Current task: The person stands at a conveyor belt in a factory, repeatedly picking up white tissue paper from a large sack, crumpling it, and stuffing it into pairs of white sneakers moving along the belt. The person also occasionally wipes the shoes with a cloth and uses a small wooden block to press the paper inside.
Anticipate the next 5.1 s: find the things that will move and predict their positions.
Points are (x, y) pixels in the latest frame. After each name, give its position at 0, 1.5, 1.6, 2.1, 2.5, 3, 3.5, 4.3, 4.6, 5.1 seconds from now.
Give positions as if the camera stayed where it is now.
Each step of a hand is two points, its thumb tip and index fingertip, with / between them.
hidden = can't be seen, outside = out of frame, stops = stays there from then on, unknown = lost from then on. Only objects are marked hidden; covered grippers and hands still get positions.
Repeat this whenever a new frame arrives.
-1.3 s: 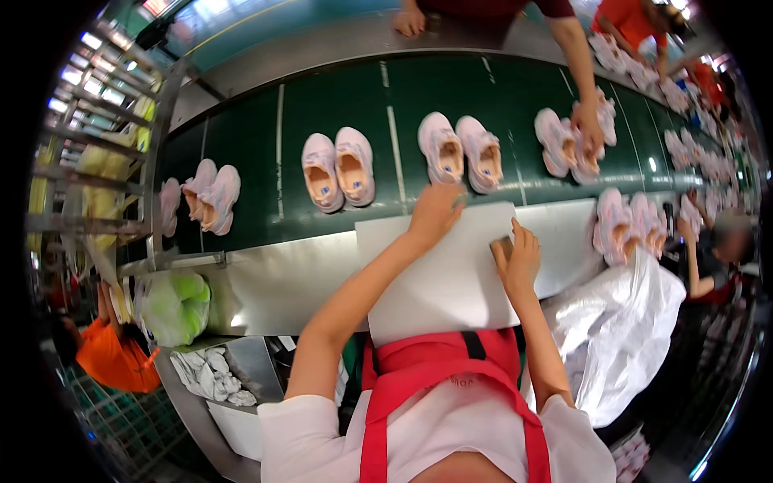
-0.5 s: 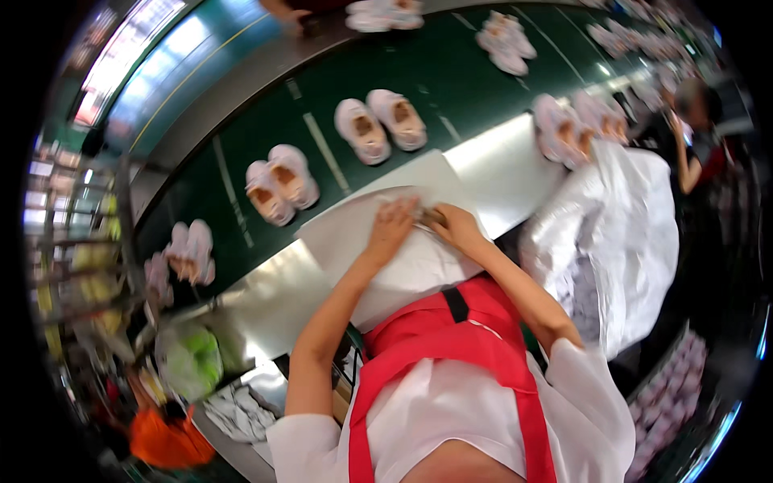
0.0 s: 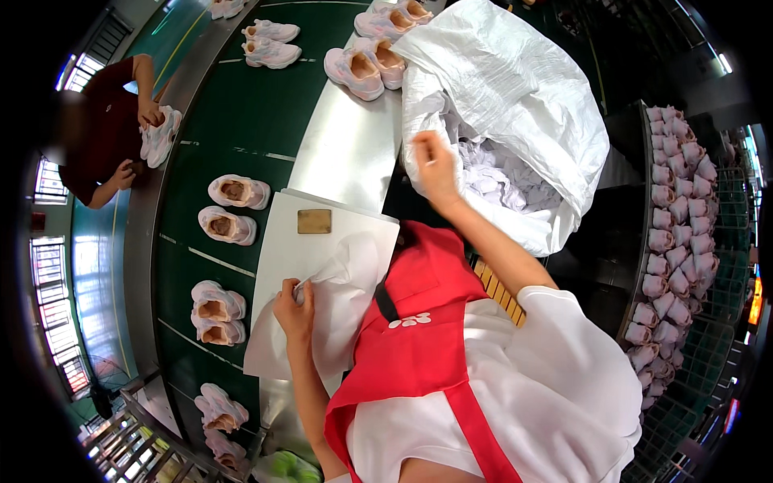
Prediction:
white paper sheet: (324, 304) (299, 463) (301, 456) outside (225, 480) outside outside outside outside (200, 458)
crumpled lilac-white tissue: hidden (282, 228) (274, 237) (248, 320) (239, 331) (221, 322) hidden hidden hidden hidden
left hand: (308, 283)/(299, 285) (263, 294)/(243, 278) (250, 303)/(231, 292) (305, 304)/(296, 311) (278, 315)/(269, 325) (232, 340)/(220, 336) (312, 336)/(265, 323) (244, 365)/(264, 342) (250, 349)/(246, 347) (220, 341)/(239, 343)
right hand: (417, 144)/(415, 142) (322, 210)/(306, 181) (317, 180)/(304, 168) (275, 265)/(280, 262) (312, 295)/(307, 283) (287, 364)/(222, 315) (268, 343)/(256, 319) (287, 379)/(261, 353) (292, 359)/(243, 335) (275, 363)/(252, 335)

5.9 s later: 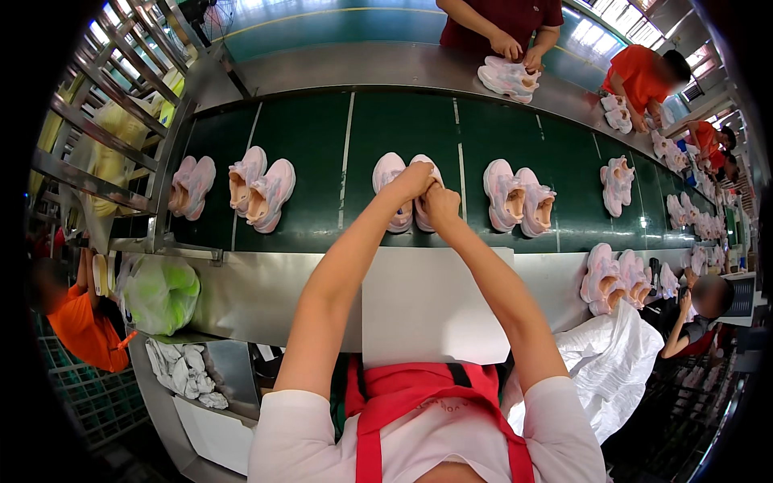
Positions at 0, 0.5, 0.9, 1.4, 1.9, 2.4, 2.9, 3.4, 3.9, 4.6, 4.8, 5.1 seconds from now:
small brown block: (500, 293) (500, 293) (500, 293) (500, 293) (493, 280) (495, 276) (484, 277) (476, 279) stops
white paper sheet: (435, 305) (435, 305) (435, 305) (435, 305) (435, 305) (418, 301) (419, 317) (438, 338) (452, 349) (467, 374) (444, 352) (408, 346)
crumpled lilac-white tissue: hidden hidden hidden hidden hidden hidden hidden hidden (579, 389) (549, 348) (501, 307) (457, 279)
left hand: (433, 178)/(431, 170) (430, 191)/(433, 176) (454, 190)/(452, 184) (437, 254)/(431, 224) (434, 265)/(429, 241) (463, 290)/(467, 284) (446, 315)/(441, 310) (447, 324)/(444, 314) (461, 323)/(454, 322) (487, 350)/(511, 324) (468, 322)/(468, 308) (434, 304)/(428, 299)
right hand: (421, 197)/(429, 192) (441, 200)/(451, 183) (447, 186)/(450, 183) (488, 236)/(499, 218) (490, 284)/(505, 267) (490, 281)/(493, 269) (476, 283)/(482, 277) (516, 385)/(528, 388) (574, 406)/(573, 404) (547, 355)/(548, 339) (499, 320)/(494, 309) (462, 291)/(488, 258)

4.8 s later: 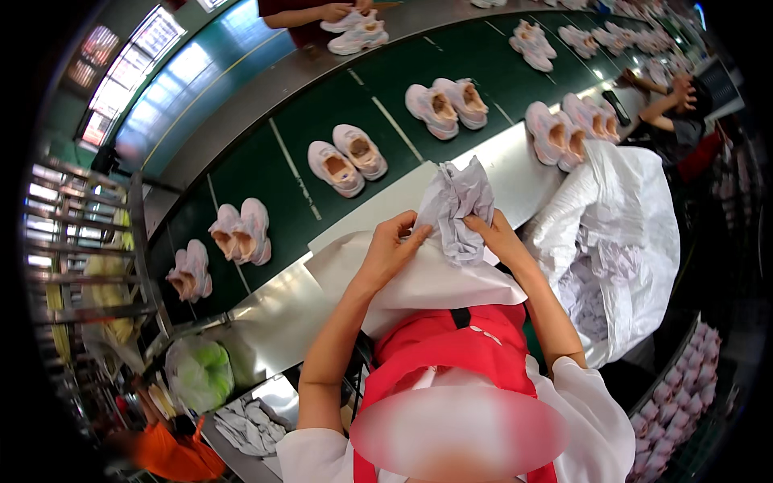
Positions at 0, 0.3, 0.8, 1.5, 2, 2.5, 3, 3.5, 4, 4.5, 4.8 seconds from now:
white paper sheet: (423, 275) (378, 287) (382, 288) (371, 289) (372, 268) (318, 308) (355, 291) (324, 301) (343, 261) (317, 265) (323, 249)
crumpled lilac-white tissue: (457, 208) (400, 206) (378, 219) (394, 203) (371, 222) (336, 250) hidden hidden hidden hidden hidden
left hand: (430, 236)/(426, 226) (387, 237)/(380, 235) (380, 228)/(374, 224) (343, 260)/(332, 265) (364, 224)/(358, 233) (352, 257)/(334, 229) (400, 250)/(331, 208) (314, 224)/(369, 207) (349, 209)/(377, 207) (342, 212)/(333, 214) (340, 200)/(350, 205)
right hand: (463, 221)/(457, 215) (412, 214)/(423, 176) (384, 229)/(379, 208) (431, 177)/(431, 184) (411, 210)/(406, 205) (364, 284)/(350, 209) (376, 220)/(384, 198) (374, 299)/(363, 298) (376, 241)/(373, 202) (354, 266)/(352, 216) (347, 262)/(343, 229)

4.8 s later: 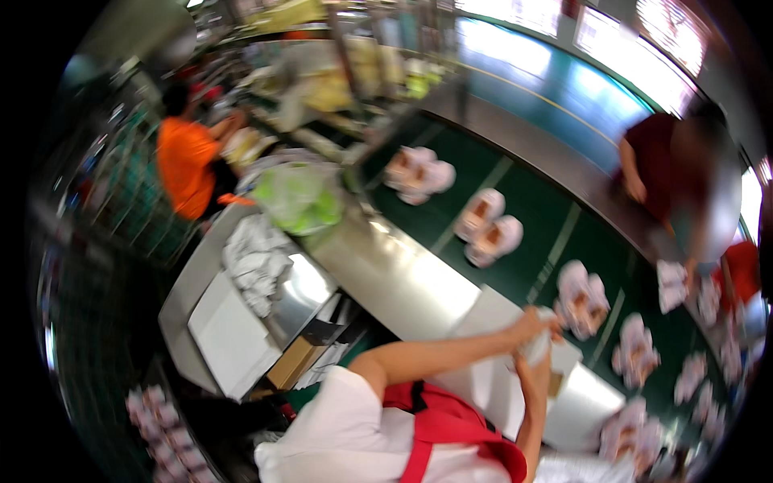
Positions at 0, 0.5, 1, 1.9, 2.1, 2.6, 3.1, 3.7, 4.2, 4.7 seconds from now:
small brown block: (554, 384) (554, 384) (554, 384) (554, 384) (550, 376) (534, 370) stops
white paper sheet: (537, 341) (576, 324) (566, 290) hidden hidden hidden hidden hidden hidden hidden
white paper sheet: (489, 350) (489, 350) (489, 350) (489, 350) (489, 350) (549, 368) (508, 407) (508, 407) (510, 405) (505, 401)
left hand: (560, 321)/(555, 329) (574, 292)/(575, 278) (575, 281)/(577, 275) (569, 282)/(577, 270) (549, 337)/(559, 329) (520, 360)/(540, 360) (509, 353)/(512, 354) (507, 352)/(512, 354) stops
right hand: (515, 351)/(533, 330) (566, 341)/(581, 340) (561, 299)/(567, 299) (569, 307)/(586, 294) (543, 384)/(565, 376) (527, 375)/(535, 372) (553, 395)/(574, 393) (504, 482)/(516, 481) outside (510, 480)/outside

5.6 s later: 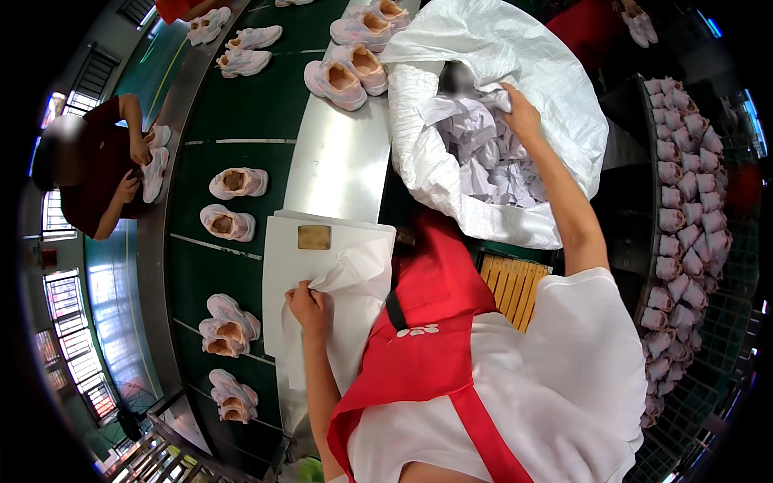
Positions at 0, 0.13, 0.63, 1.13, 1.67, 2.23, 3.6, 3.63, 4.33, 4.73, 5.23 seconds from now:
white paper sheet: (348, 296) (349, 295) (349, 299) (347, 301) (349, 308) (351, 316) (273, 460) (278, 465) (308, 459) (298, 448) (301, 443)
crumpled lilac-white tissue: hidden hidden hidden hidden (459, 113) (454, 101) (229, 395) (237, 437) hidden hidden hidden
left hand: (312, 294)/(311, 284) (311, 294)/(310, 283) (311, 297)/(310, 287) (310, 299)/(310, 289) (312, 302)/(313, 294) (315, 315)/(315, 306) (235, 409)/(235, 411) (236, 412)/(235, 418) (259, 392)/(210, 404) (263, 385)/(279, 340) (271, 356)/(283, 325)
right hand: (492, 119)/(495, 89) (491, 154)/(482, 115) (540, 84)/(540, 92) (467, 162)/(456, 152) (463, 110)/(469, 83) (454, 93)/(459, 85) (245, 286)/(237, 275) (234, 291)/(224, 270) (272, 370)/(261, 347) (300, 357)/(281, 368) (316, 411)/(304, 413)

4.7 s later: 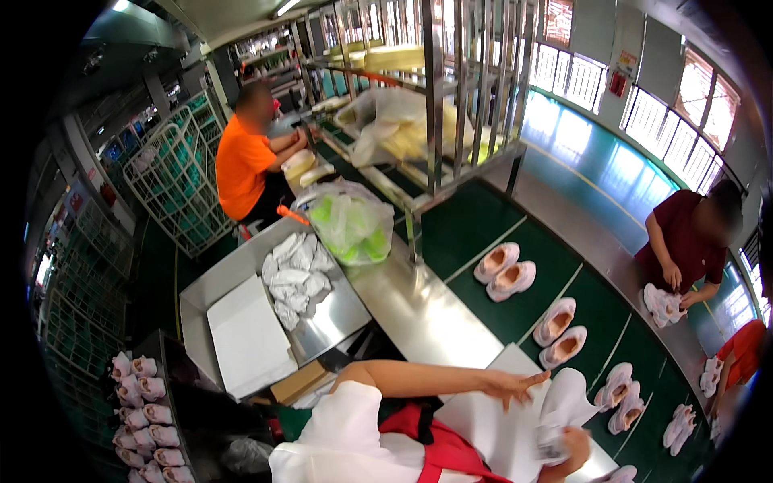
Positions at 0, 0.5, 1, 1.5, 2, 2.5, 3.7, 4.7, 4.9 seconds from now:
white paper sheet: (543, 423) (542, 425) (551, 397) (541, 390) (559, 381) (563, 358) hidden hidden hidden
left hand: (547, 374)/(540, 389) (560, 406)/(558, 417) (561, 401)/(566, 372) (564, 384)/(564, 383) (571, 348)/(572, 344) (574, 348)/(571, 345) (545, 351)/(552, 338) (519, 415)/(519, 416) (515, 410)/(515, 413)
right hand: (552, 437)/(563, 426) (524, 428)/(533, 420) (544, 404)/(581, 390) (517, 398)/(529, 387) (546, 393)/(561, 394) (559, 362)/(568, 365) (540, 439)/(563, 436) (551, 429)/(566, 427) outside

